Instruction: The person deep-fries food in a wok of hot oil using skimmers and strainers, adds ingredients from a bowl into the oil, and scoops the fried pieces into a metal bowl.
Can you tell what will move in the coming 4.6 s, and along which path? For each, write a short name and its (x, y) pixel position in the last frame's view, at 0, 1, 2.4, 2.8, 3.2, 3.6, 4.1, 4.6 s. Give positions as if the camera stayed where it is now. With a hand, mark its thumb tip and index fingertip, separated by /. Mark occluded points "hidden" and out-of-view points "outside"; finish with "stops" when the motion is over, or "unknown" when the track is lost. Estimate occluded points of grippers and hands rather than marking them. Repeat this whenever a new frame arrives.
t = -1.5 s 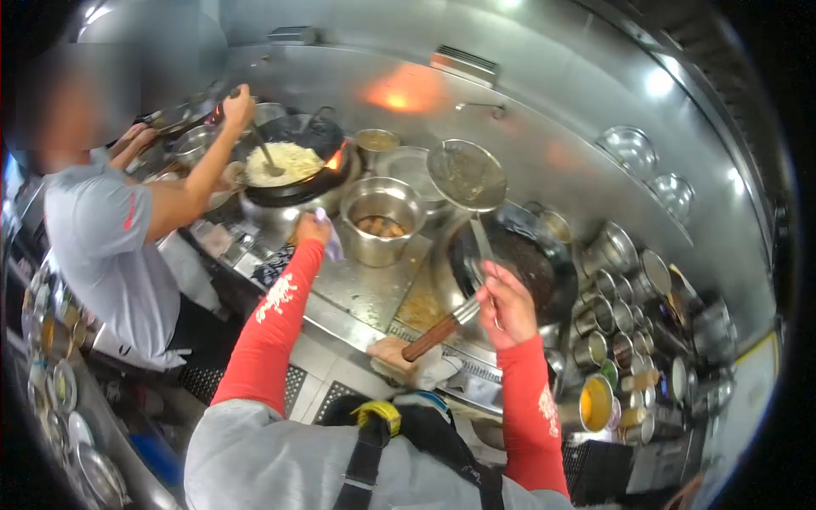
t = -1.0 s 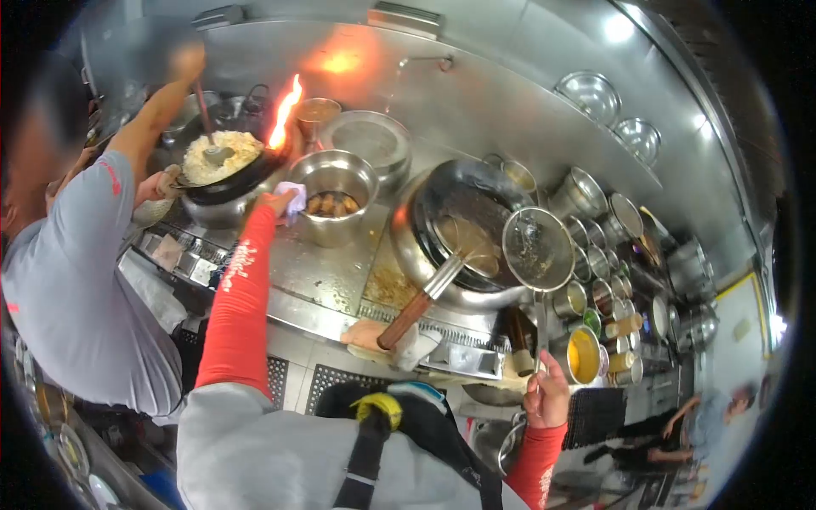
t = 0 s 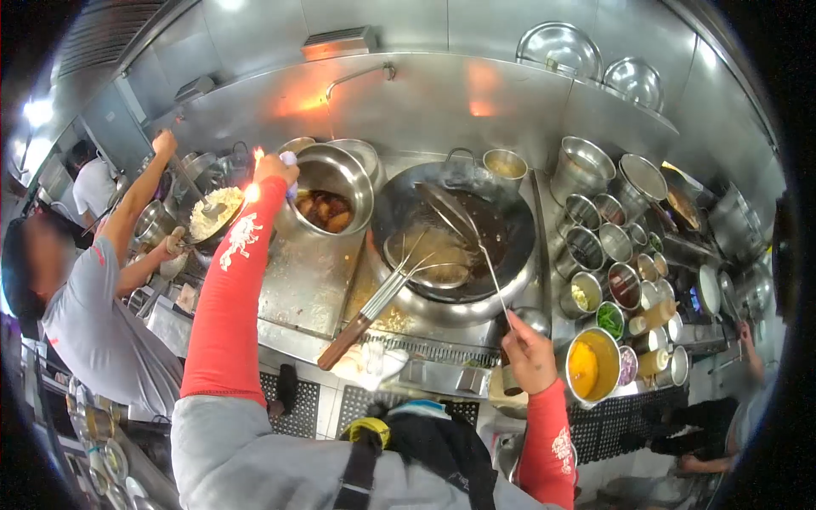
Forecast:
round mesh skimmer with metal handle: (451, 215) (451, 191) (477, 202) (482, 195) (479, 192) (487, 226) (482, 213) (430, 213)
deep stainless steel pot: (328, 190) (387, 169) (404, 167) (402, 161) (385, 170) (391, 179) (377, 166) (284, 231)
light purple cloth: (288, 167) (373, 123) (409, 134) (399, 120) (365, 123) (360, 134) (333, 129) (242, 243)
batch of golden-brown food pieces: (324, 210) (387, 196) (422, 208) (446, 215) (443, 215) (454, 219) stops
left hand: (290, 169)/(279, 166) (377, 139)/(369, 128) (413, 163)/(417, 153) (401, 150)/(406, 136) (372, 151)/(372, 131) (366, 161)/(366, 140) (338, 150)/(329, 138) (241, 238)/(239, 242)
right hand: (510, 341)/(511, 315) (515, 269)/(510, 250) (511, 289)/(511, 266) (516, 283)/(516, 261) (506, 290)/(506, 267) (507, 330)/(508, 304) (515, 324)/(513, 298) (476, 278)/(469, 266)

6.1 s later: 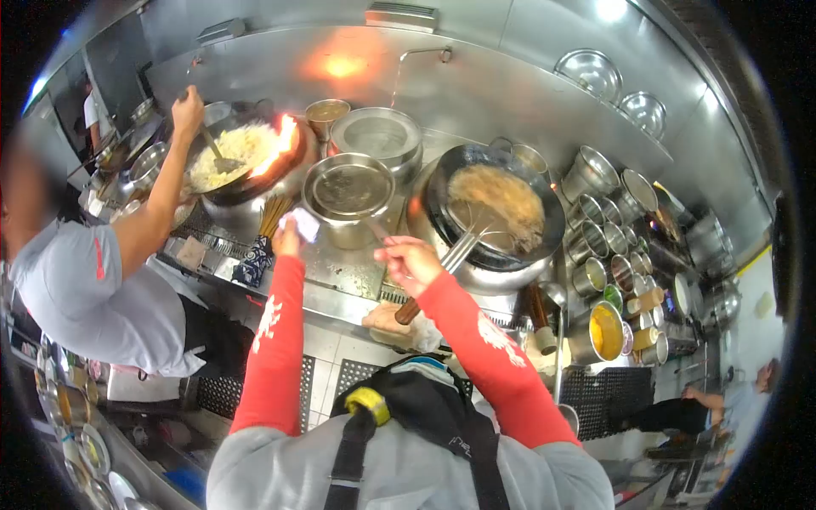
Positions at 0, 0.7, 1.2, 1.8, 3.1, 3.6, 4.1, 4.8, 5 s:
light purple cloth: (302, 226) (432, 369) (503, 373) (493, 341) stops
left hand: (291, 218)/(296, 216) (389, 357)/(403, 345) (479, 368)/(478, 360) (491, 365)/(499, 342) (345, 461)/(338, 457) (341, 459)/(333, 456) outside outside outside
right hand: (391, 250)/(390, 240) (480, 334)/(455, 342) (526, 381)/(530, 365) (538, 386)/(541, 376) (483, 368)/(486, 366) (470, 388)/(472, 387) (408, 388)/(412, 388) (335, 424)/(338, 419) (325, 405)/(331, 402)

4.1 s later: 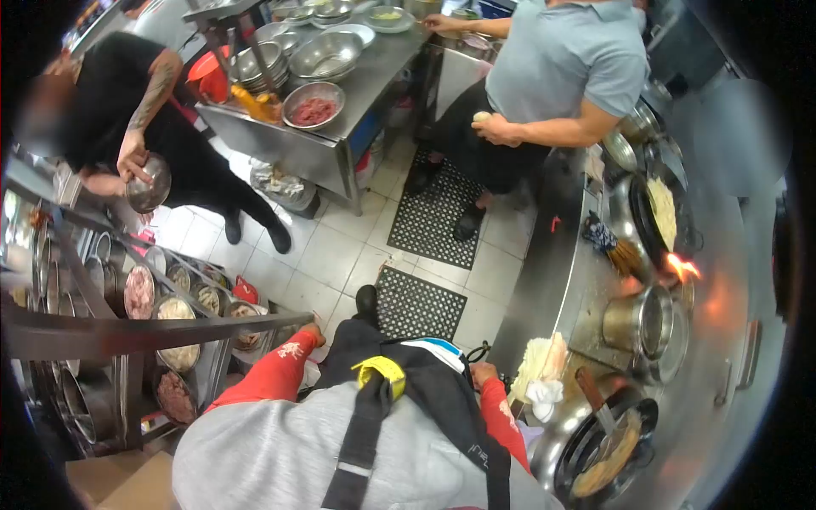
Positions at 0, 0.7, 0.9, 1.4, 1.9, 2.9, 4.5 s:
metal bowl of raw red meat: (314, 107) (314, 107) (314, 107) (312, 106) (279, 192) (299, 216) (329, 116)
left hand: (321, 338)/(317, 334) (323, 256)/(322, 252) (323, 276)/(320, 274) (307, 126)/(304, 133) (268, 214)/(266, 214) (287, 235)/(285, 234) (317, 137)/(320, 129)
right hand: (470, 367)/(468, 371) (462, 293)/(463, 296) (477, 286)/(477, 292) (404, 147)/(405, 143) (340, 97)/(346, 89) (350, 93)/(354, 86) (491, 416)/(484, 405)

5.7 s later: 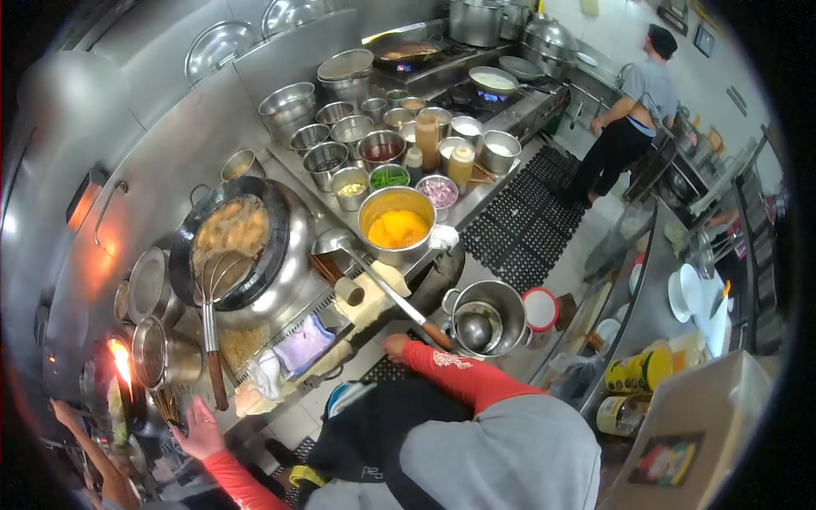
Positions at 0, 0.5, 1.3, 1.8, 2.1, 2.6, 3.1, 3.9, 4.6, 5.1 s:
left hand: (173, 420)/(188, 402) (162, 424)/(162, 413) (342, 508)/(341, 509) (303, 459)/(298, 454) (298, 443)/(295, 438) (310, 459)/(305, 458) (328, 397)/(318, 389) (322, 356)/(339, 358) (351, 489)/(347, 490) (339, 471)/(333, 467)
right hand: (384, 350)/(382, 352) (365, 327)/(368, 325) (381, 331)/(385, 330) (373, 333)/(377, 333) (362, 322)/(365, 321) (368, 323)/(372, 323) (331, 392)/(331, 390) (326, 376)/(321, 364) (362, 323)/(367, 321) (360, 319)/(366, 319)

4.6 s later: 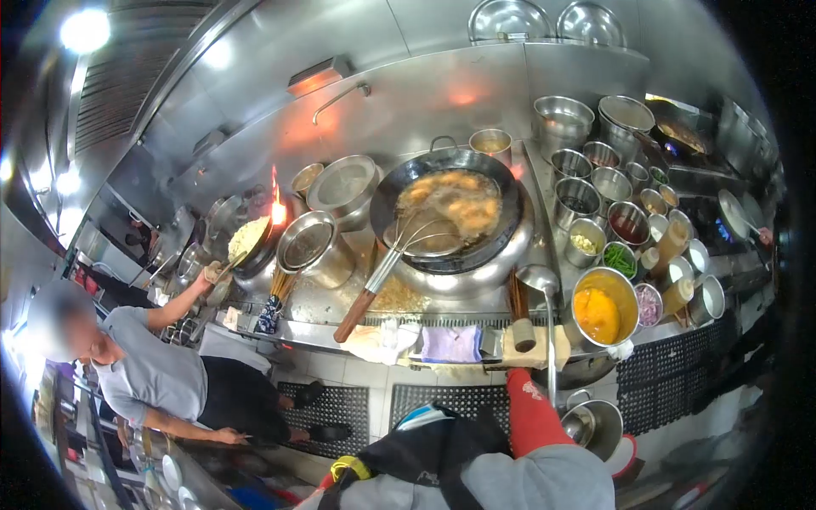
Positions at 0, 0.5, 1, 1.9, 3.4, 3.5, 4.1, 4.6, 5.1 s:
round mesh skimmer with metal handle: (306, 241) (306, 241) (306, 241) (291, 234) (461, 186) (449, 183) (446, 169) (457, 167) (476, 198)
batch of golden-brown food pieces: (453, 201) (453, 201) (453, 201) (453, 201) (438, 200) (422, 197) (417, 204) stops
left hand: (361, 463)/(357, 460) (369, 445)/(368, 438) (360, 460)/(356, 457) (347, 454)/(346, 452) (358, 440)/(359, 438) (360, 445)/(360, 443) (361, 428)/(361, 430) (361, 431)/(361, 434) (362, 448)/(362, 450)
right hand: (503, 359)/(508, 360) (505, 355)/(509, 358) (495, 377)/(496, 382) (274, 273)/(277, 271) (480, 229)/(479, 222) (469, 226)/(467, 218) (480, 219)/(473, 208) (485, 210)/(486, 205) (492, 220)/(494, 224)

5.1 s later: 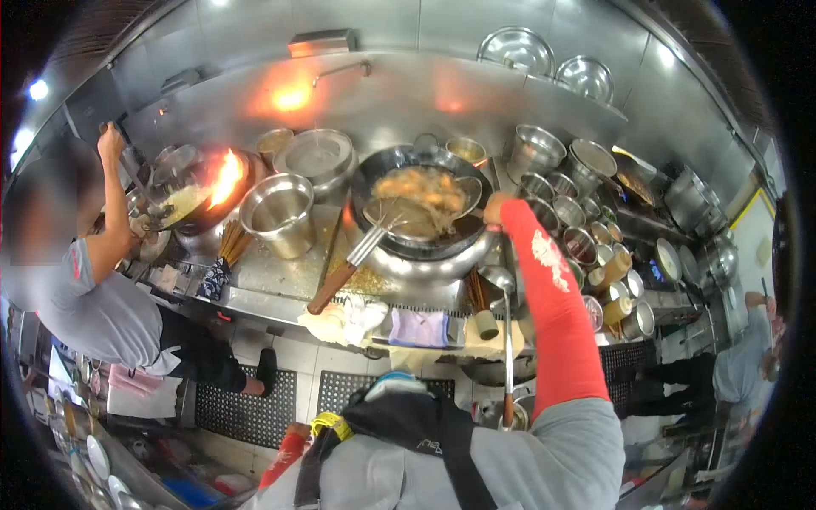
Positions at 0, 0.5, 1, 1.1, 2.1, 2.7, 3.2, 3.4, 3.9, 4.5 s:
round mesh skimmer with metal handle: (459, 196) (428, 166) (441, 159) (471, 167) (430, 169) (462, 165) (472, 166) (468, 170) (460, 161) (408, 70)
batch of golden-brown food pieces: (421, 190) (397, 182) (399, 184) (399, 184) (399, 183) (416, 191) stops
right hand: (487, 217)/(488, 221) (456, 190)/(457, 198) (485, 186)/(488, 192) (511, 184)/(513, 190) (461, 208)/(458, 202) (493, 214)/(492, 204) (504, 217)/(505, 208) (500, 221)/(502, 212) (480, 215)/(480, 209) (446, 107)/(445, 103)

